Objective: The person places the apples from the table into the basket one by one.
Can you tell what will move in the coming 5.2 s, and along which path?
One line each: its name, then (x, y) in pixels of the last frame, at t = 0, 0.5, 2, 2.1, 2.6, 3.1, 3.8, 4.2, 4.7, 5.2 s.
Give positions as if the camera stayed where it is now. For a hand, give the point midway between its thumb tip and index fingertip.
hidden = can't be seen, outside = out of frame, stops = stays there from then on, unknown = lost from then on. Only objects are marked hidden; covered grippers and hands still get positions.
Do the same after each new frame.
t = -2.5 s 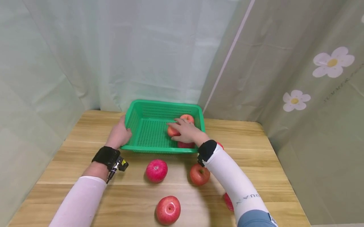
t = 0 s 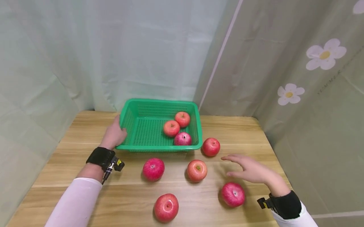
dark pink-red apple: (233, 194) (233, 194) (230, 196) (230, 196) (230, 195) (230, 193) (222, 171) (212, 158) (195, 146) (183, 137)
right hand: (219, 167) (222, 192) (218, 202) (218, 202) (219, 201) (219, 198) (209, 175) (199, 163) (182, 148) (169, 137)

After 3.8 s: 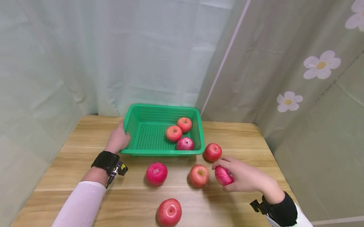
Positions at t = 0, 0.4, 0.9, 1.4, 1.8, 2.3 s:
dark pink-red apple: (225, 175) (215, 162) (198, 150) (187, 141) (179, 138) hidden
right hand: (212, 179) (203, 166) (186, 152) (173, 141) (166, 140) unknown

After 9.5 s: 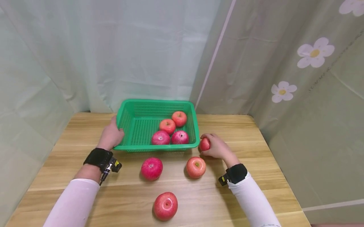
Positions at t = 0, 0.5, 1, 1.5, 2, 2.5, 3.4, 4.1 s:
red apple: (205, 144) (205, 144) (205, 144) (205, 144) (207, 143) (211, 136) (202, 115) hidden
right hand: (195, 146) (195, 147) (195, 146) (195, 146) (196, 145) (201, 137) (191, 116) unknown

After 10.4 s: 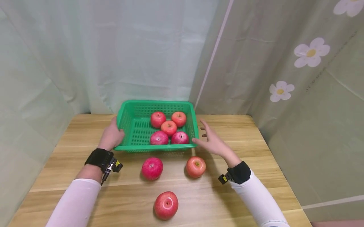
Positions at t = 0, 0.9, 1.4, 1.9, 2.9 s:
right hand: (190, 130) (187, 167) (183, 170) stops

